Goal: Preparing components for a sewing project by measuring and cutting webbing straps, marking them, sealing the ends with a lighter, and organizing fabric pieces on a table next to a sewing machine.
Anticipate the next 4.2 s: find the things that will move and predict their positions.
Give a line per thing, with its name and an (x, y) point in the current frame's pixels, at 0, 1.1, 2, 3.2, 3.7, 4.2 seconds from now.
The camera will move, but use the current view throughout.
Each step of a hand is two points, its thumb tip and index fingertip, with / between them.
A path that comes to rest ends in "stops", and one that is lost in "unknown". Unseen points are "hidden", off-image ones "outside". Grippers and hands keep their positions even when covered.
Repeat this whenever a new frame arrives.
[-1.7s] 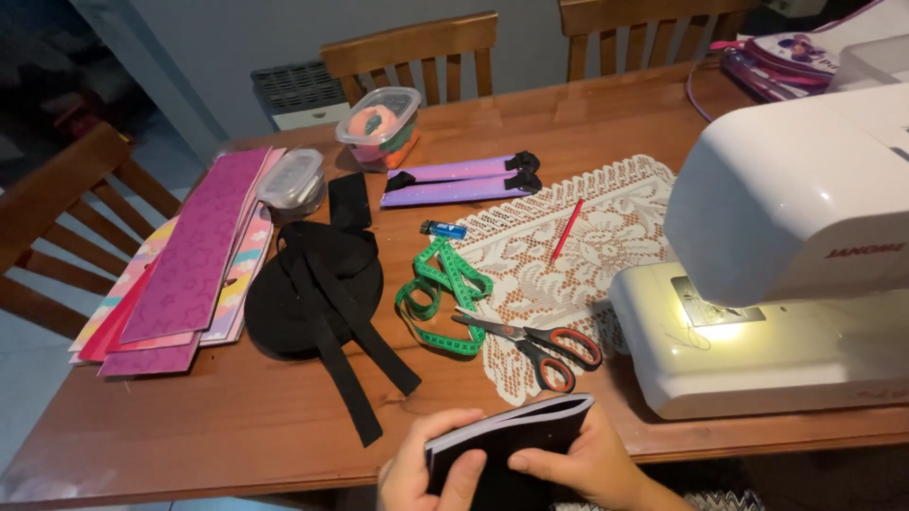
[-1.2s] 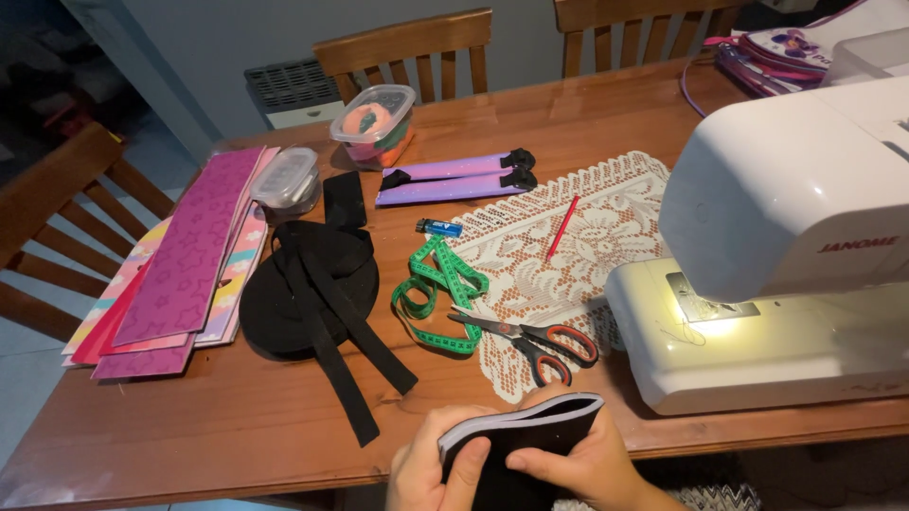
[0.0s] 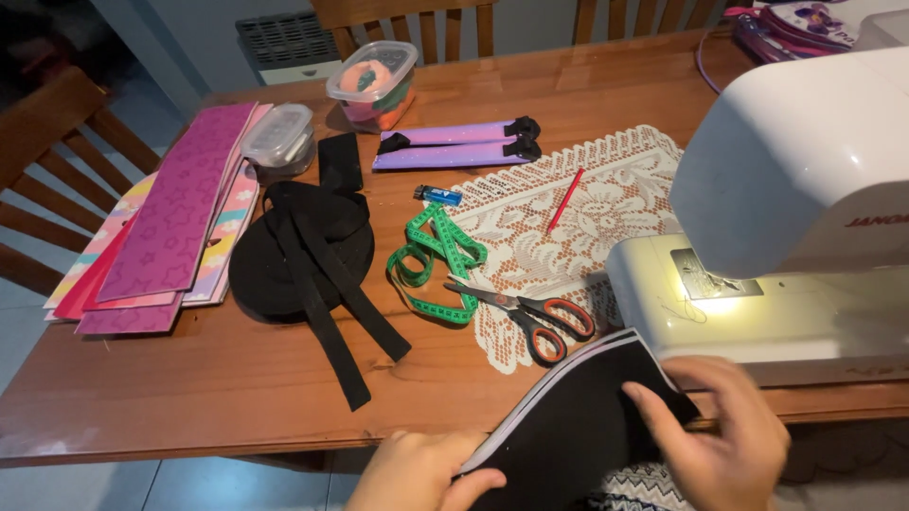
purple heart-print fabric panel with black backing: (575, 423) (458, 456) (416, 429) (420, 487) outside (322, 506)
black and red scissors: (517, 307) (517, 307) (517, 307) (475, 458) (427, 473) (376, 368)
left hand: (499, 478)/(478, 455) (435, 453)/(404, 396) (399, 393)/(419, 386) (420, 458)/(446, 459) (386, 481)/(393, 479) (269, 484)/(352, 472)
right hand: (633, 378)/(665, 368) (528, 460)/(524, 447) (493, 437)/(490, 434) (540, 463)/(541, 445) (496, 494)/(517, 463) (423, 392)/(433, 357)

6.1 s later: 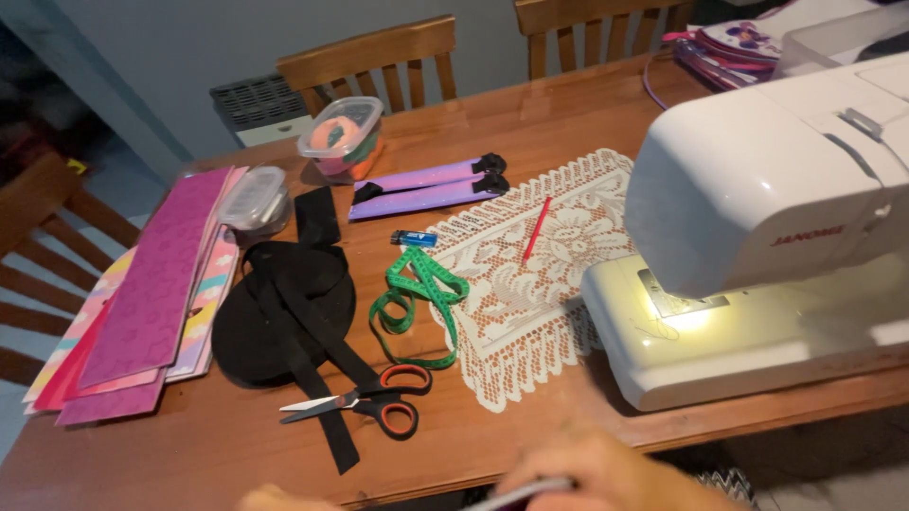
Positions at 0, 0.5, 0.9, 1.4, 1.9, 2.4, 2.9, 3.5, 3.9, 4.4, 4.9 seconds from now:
purple heart-print fabric panel with black backing: (518, 497) (501, 424) (492, 389) (485, 359) (495, 313) (506, 294) (486, 293) (478, 290) stops
red pencil: (535, 233) (494, 232) (455, 232) (629, 422) (602, 404) (600, 394) (534, 386) (539, 335) (564, 381) (625, 397) (605, 411)
green measuring tape: (418, 301) (418, 301) (418, 301) (418, 301) (418, 301) (405, 305) (299, 280) (393, 356) (421, 339) (442, 327) (444, 336)
right hand: (528, 504)/(500, 499) (532, 225)/(536, 227) (478, 279)/(479, 273) (590, 437)/(583, 424) (587, 417)/(569, 363) (587, 380)/(575, 346) (519, 382)/(506, 346) (473, 339)/(506, 325) (522, 381)/(546, 381) (580, 402)/(594, 412) (549, 428)/(583, 437)

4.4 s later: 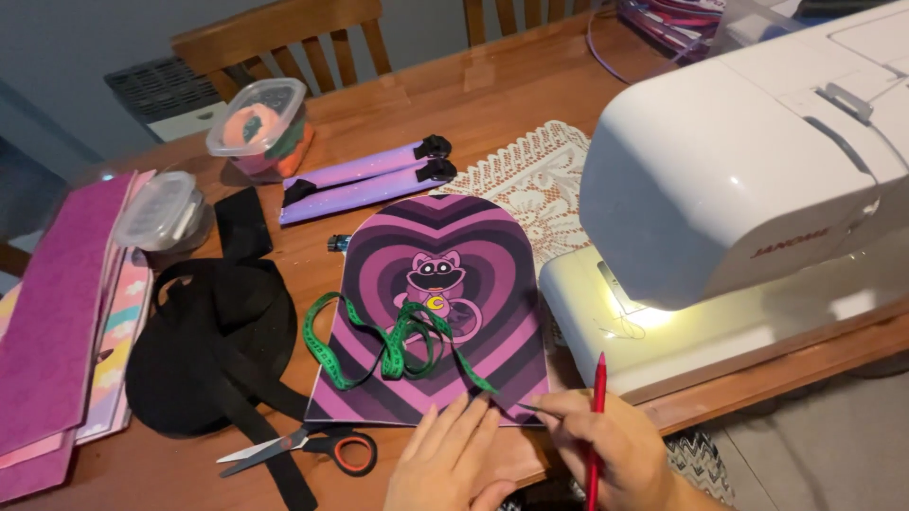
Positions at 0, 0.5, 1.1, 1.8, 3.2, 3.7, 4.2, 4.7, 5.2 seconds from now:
red pencil: (596, 426) (575, 440) (562, 432) (562, 438) (590, 447) (577, 396) (555, 391) (591, 394) (561, 397)
green measuring tape: (393, 345) (398, 355) (380, 347) (382, 345) (374, 345) stops
left hand: (516, 478)/(494, 412) (500, 425)/(458, 397) (495, 391)/(498, 385) (511, 398)/(511, 391) (500, 418)/(506, 379) stops
right hand: (549, 425)/(565, 437) (518, 454)/(555, 461) (512, 444)/(543, 441) (528, 426)/(520, 422) (559, 432)/(531, 384) (534, 393)/(522, 393) (521, 395)/(515, 397) (545, 393)/(532, 395) (525, 397)/(517, 395)

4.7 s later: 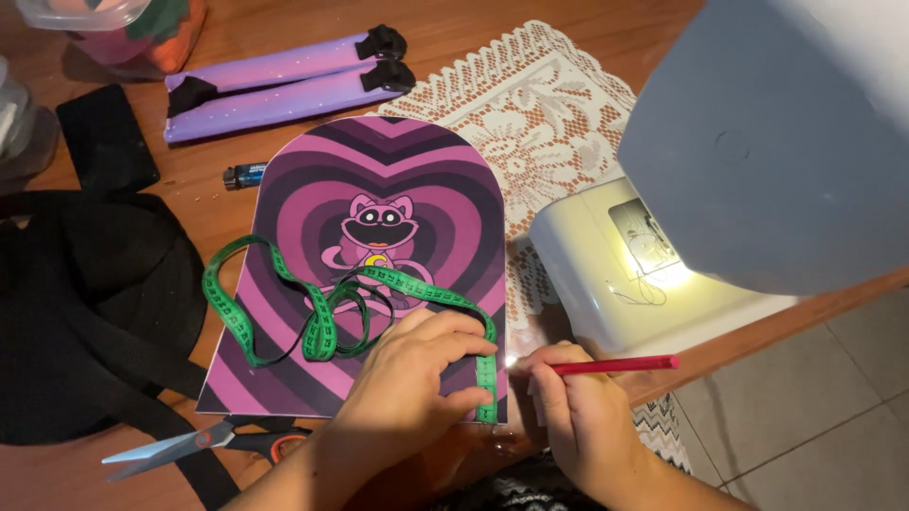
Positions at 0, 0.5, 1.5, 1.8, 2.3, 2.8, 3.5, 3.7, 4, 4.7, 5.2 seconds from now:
purple heart-print fabric panel with black backing: (375, 265) (375, 265) (377, 264) (400, 244) (436, 227) (441, 221) stops
red pencil: (599, 366) (564, 370) (490, 434) (506, 409) (446, 425) (452, 312) (435, 350) (439, 351) (437, 354) (429, 341) (420, 330)
green measuring tape: (321, 317) (321, 314) (286, 298) (336, 285) (272, 282) (361, 283) (351, 287) (353, 285) (353, 283) (351, 274) (353, 267)
left hand: (487, 399)/(493, 351) (485, 398)/(492, 351) (435, 320)/(445, 302) (253, 246)/(257, 222) (159, 237)/(148, 204) (367, 310)/(356, 294) (352, 382)/(338, 377) (387, 381)/(348, 370) (381, 372)/(355, 369) (388, 380)/(374, 336) (391, 383)/(373, 339)
right hand: (545, 366)/(526, 366) (522, 373)/(509, 367) (463, 473)/(469, 452) (459, 416)/(478, 385) (401, 443)/(429, 399) (390, 318)/(413, 299) (391, 365)/(414, 335) (396, 363)/(414, 336) (398, 361)/(415, 336) (398, 361)/(411, 326) (396, 348)/(407, 319)

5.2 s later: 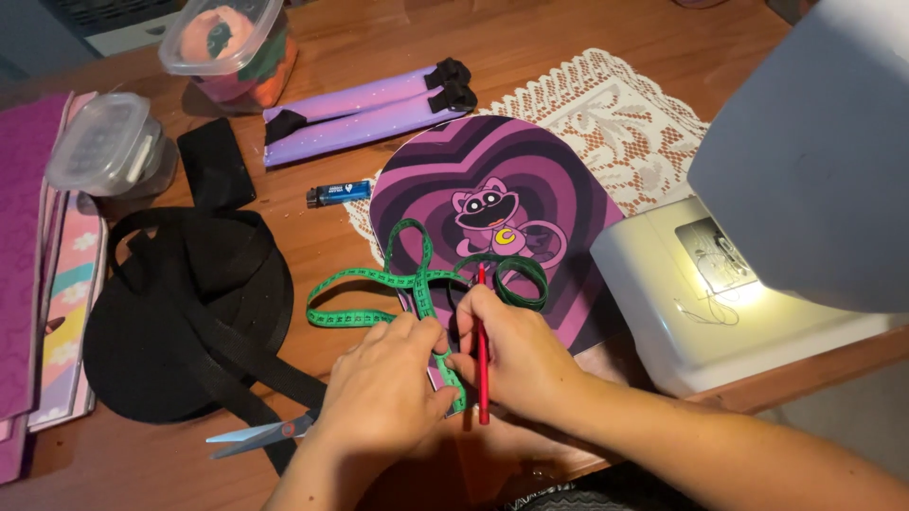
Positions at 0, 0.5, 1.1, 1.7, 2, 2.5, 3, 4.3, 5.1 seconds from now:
red pencil: (481, 348) (504, 314) (489, 323) (487, 328) (491, 322) (487, 334) (561, 316) (551, 404) (337, 269)
green measuring tape: (420, 287) (418, 286) (417, 286) (411, 287) (412, 286) (411, 288) (415, 285) (429, 304) outside
left hand: (452, 397)/(436, 354) (459, 398)/(440, 355) (456, 397)/(434, 360) (455, 398)/(437, 355) (458, 400)/(435, 358) (453, 397)/(437, 363) (446, 394)/(436, 359) (513, 359)/(514, 302) outside
right hand: (458, 364)/(470, 336) (464, 331)/(462, 354) (452, 346)/(450, 355) (448, 349)/(454, 366) (451, 345)/(450, 360) (446, 356)/(446, 373) (509, 313)/(484, 321) (509, 403)/(502, 359) (355, 303)/(362, 284)

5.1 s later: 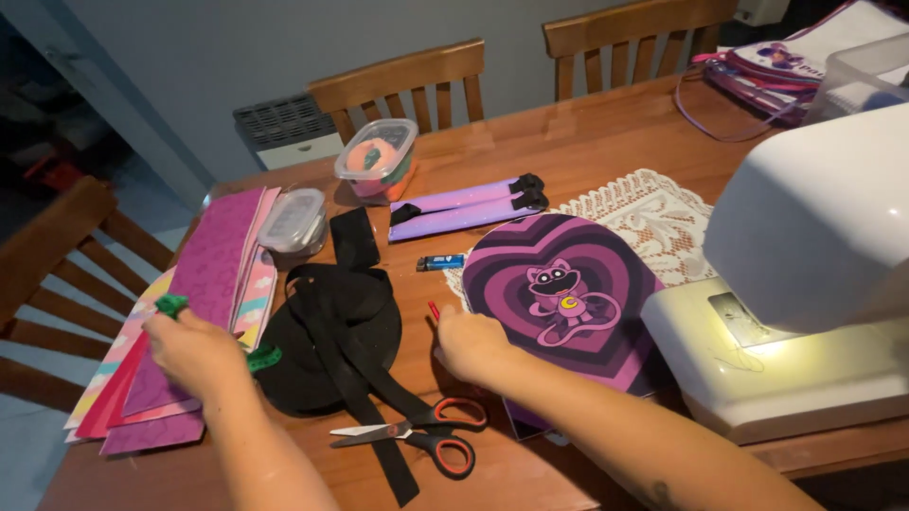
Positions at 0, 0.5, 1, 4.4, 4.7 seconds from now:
green measuring tape: (192, 321) (217, 365) stops
black webbing strap: (379, 378) (377, 381) (466, 352) (514, 382) (469, 385)
left hand: (177, 319)/(179, 321) (297, 289)/(290, 278) (462, 322)/(430, 344) (514, 396)/(512, 366) (470, 435)/(451, 393)
right hand: (446, 341)/(451, 329) (385, 401)/(397, 383) (495, 361)/(502, 340) outside/(907, 460) (617, 454)/(600, 412)

